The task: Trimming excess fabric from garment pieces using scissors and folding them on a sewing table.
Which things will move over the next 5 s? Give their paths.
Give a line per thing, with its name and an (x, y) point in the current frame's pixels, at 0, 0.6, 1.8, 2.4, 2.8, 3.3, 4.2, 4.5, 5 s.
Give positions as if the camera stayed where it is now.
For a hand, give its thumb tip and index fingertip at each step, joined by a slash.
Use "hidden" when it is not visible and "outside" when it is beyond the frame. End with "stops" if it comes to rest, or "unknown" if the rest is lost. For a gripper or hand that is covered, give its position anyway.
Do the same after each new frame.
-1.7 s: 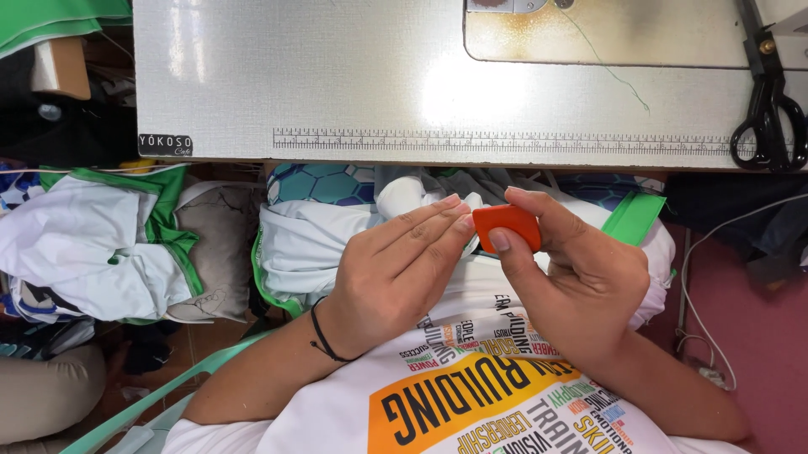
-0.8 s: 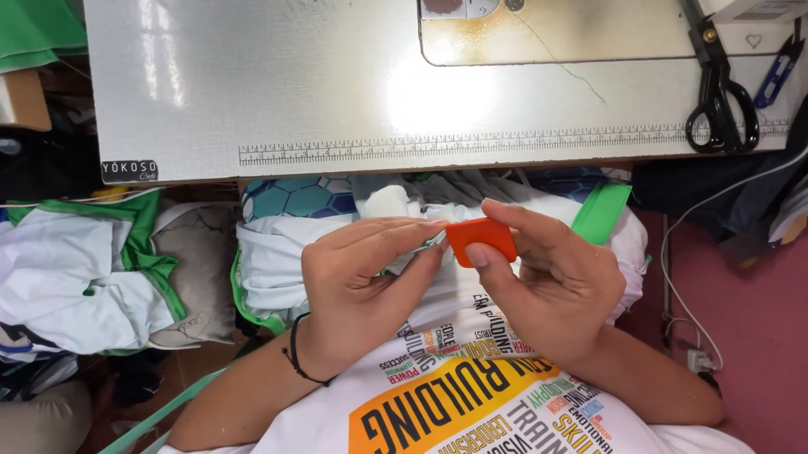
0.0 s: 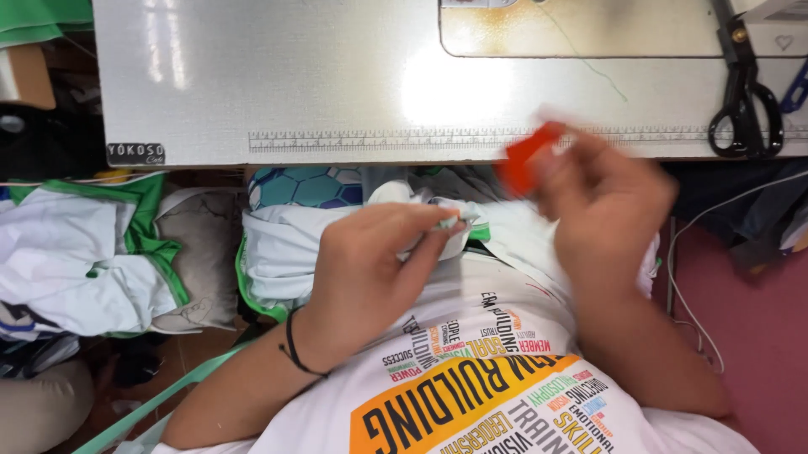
orange tailor's chalk: (530, 159) (643, 95) stops
black tailor's scissors: (740, 63) (740, 63) (717, 59) (580, 256) (544, 252) (546, 229) (674, 148) (727, 78) (748, 53)
white shirt with green trim: (313, 242) (449, 204) (267, 141) (420, 100) (399, 115) (427, 138) (424, 142) (439, 139) (467, 181)
left hand: (448, 231)/(454, 219) (481, 122)/(477, 110) (187, 14)/(200, 16) (456, 163)/(462, 186) (438, 197)/(438, 215) (404, 101)/(413, 138) (399, 128)/(435, 78) (378, 161)/(425, 149) (481, 187)/(463, 167)
right hand: (546, 150)/(549, 123) (555, 185)/(539, 168) (697, 130)/(753, 61) (607, 337)/(590, 254) (582, 334)/(563, 250) (573, 324)/(580, 238) (654, 213)/(683, 151) (691, 139)/(732, 91) (486, 246)/(486, 184)

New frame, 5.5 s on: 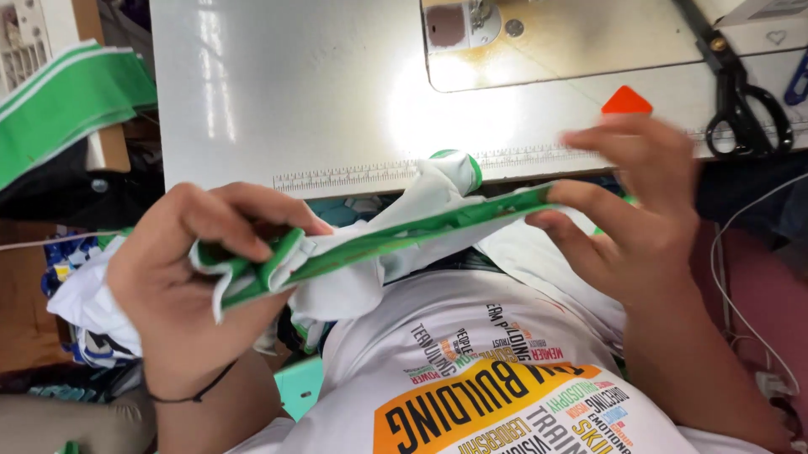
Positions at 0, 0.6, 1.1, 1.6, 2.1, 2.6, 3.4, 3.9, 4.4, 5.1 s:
orange tailor's chalk: (626, 107) (626, 107) (626, 107) (626, 107) (626, 107) (646, 103) (463, 254) (454, 249) (450, 242) (567, 143)
white shirt with green trim: (398, 240) (343, 260) (342, 258) (360, 258) (319, 251) (360, 239) (305, 261) (306, 261) (303, 263) (373, 255)
left hand: (314, 257)/(251, 252) (319, 267)/(307, 256) (316, 277)/(299, 271) (347, 249)/(341, 226) (434, 263)/(428, 259) (405, 272)/(359, 209) (434, 271)/(379, 221) (432, 269)/(384, 235) (439, 265)/(397, 229) (404, 236)/(354, 207)
right hand: (536, 218)/(547, 200) (467, 202)/(478, 187) (467, 202)/(484, 181) (431, 255)/(455, 214) (458, 245)/(473, 218) (638, 116)/(669, 90) (476, 274)/(493, 232) (467, 267)/(481, 220) (463, 258)/(475, 214) (582, 139)/(579, 112)

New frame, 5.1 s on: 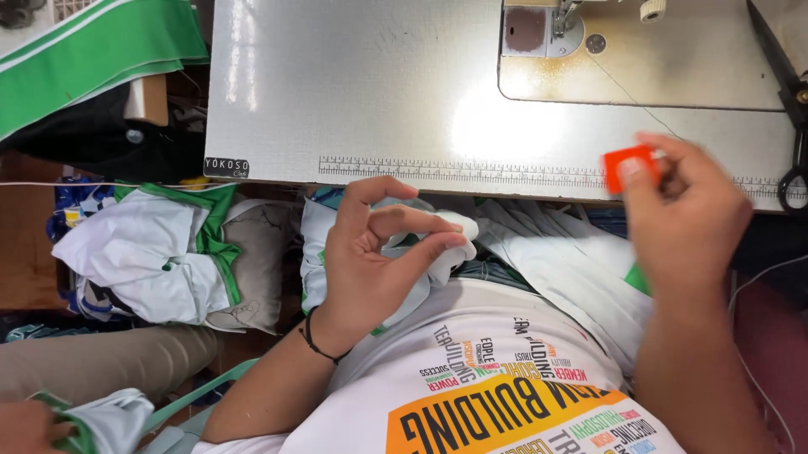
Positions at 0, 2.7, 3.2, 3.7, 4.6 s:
orange tailor's chalk: (630, 168) hidden hidden (727, 114) (727, 114)
white shirt with green trim: (423, 252) (18, 401) hidden hidden hidden
white shirt with green trim: (145, 255) (126, 246) (214, 218) (310, 187) (457, 132)
left hand: (455, 237)/(410, 200) (203, 240)/(156, 241) unknown

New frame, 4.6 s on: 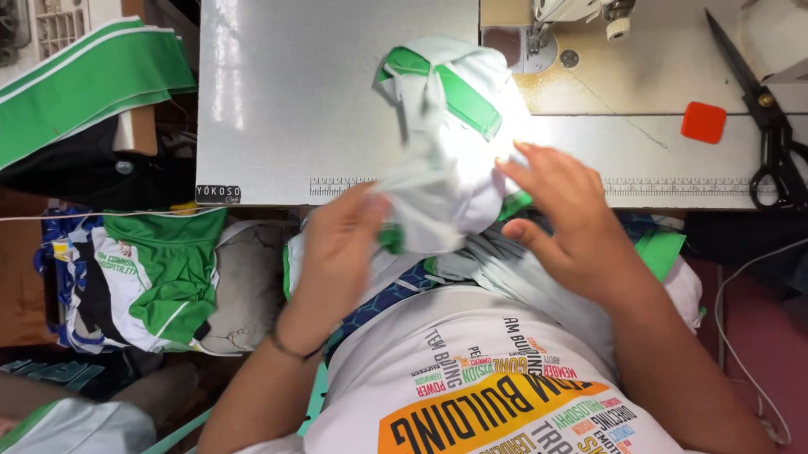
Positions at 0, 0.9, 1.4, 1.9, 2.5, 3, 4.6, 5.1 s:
black tailor's scissors: (766, 111) hidden hidden (688, 173) (511, 266) (506, 266) hidden hidden
white shirt with green trim: (442, 158) (392, 193) (342, 209) (347, 228) (394, 223) (405, 230) (386, 237) (394, 237)
left hand: (382, 201)/(408, 198) (345, 154)/(345, 157) (238, 104)/(242, 114) (313, 129)/(310, 143) (380, 170)/(383, 175) (405, 196)/(404, 201) (450, 251)/(434, 252) (421, 232)/(421, 223)

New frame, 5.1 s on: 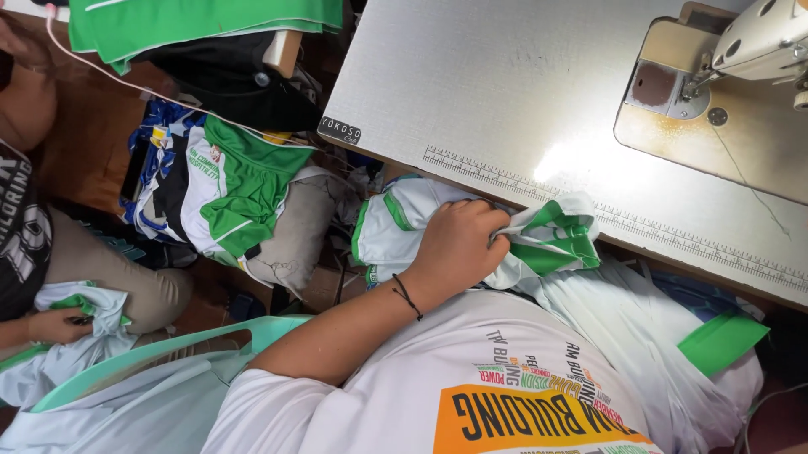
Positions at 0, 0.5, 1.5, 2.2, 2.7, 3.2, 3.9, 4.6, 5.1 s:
white shirt with green trim: (473, 233) (456, 241) (641, 249) (602, 253) (560, 252) (540, 273) (535, 285) (495, 269) (499, 273)
left hand: (501, 237)/(504, 229) (557, 263)/(550, 253) (590, 277)/(618, 224) (524, 269)/(552, 269) (433, 210)/(428, 245) (481, 276)/(453, 250) (471, 330)/(437, 307) (439, 253)/(419, 244) (443, 222)/(421, 217)

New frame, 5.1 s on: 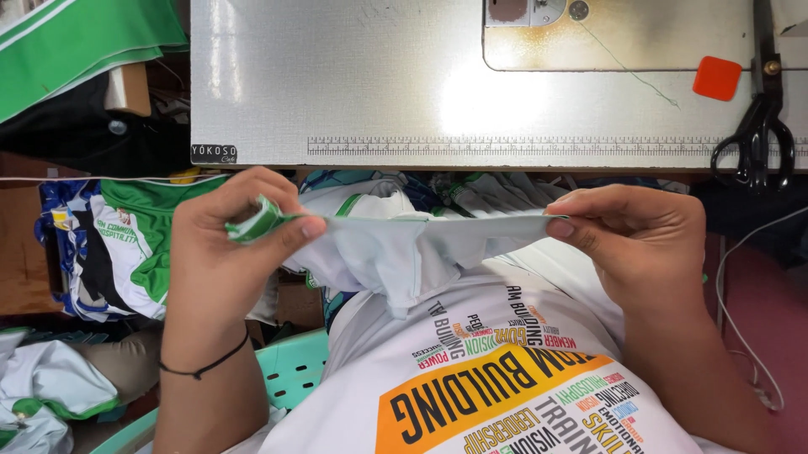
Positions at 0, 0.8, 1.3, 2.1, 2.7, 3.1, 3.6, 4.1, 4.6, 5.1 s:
orange tailor's chalk: (717, 78) (717, 78) (723, 59) (557, 221) (552, 166) (715, 68) stops
white shirt with green trim: (404, 246) (397, 211) (432, 226) (362, 220) (366, 217) (366, 215) (404, 235) (467, 214) (493, 242) (465, 235)
left hand: (326, 217)/(299, 220) (513, 252)/(508, 251) (488, 207)/(485, 202) (507, 220)/(508, 219) (502, 207)/(504, 212) (468, 189)/(483, 187) (510, 313)/(515, 320) (523, 238)/(525, 239) (464, 236)/(444, 248) (519, 244)/(515, 246)
right hand: (546, 228)/(563, 204) (603, 184)/(608, 162) (677, 75)/(716, 59) (532, 231)/(567, 205) (549, 153)/(577, 138) (708, 73)/(750, 32) (453, 233)/(464, 242) (550, 216)/(560, 220) (553, 235)/(559, 228) (538, 230)/(547, 229)

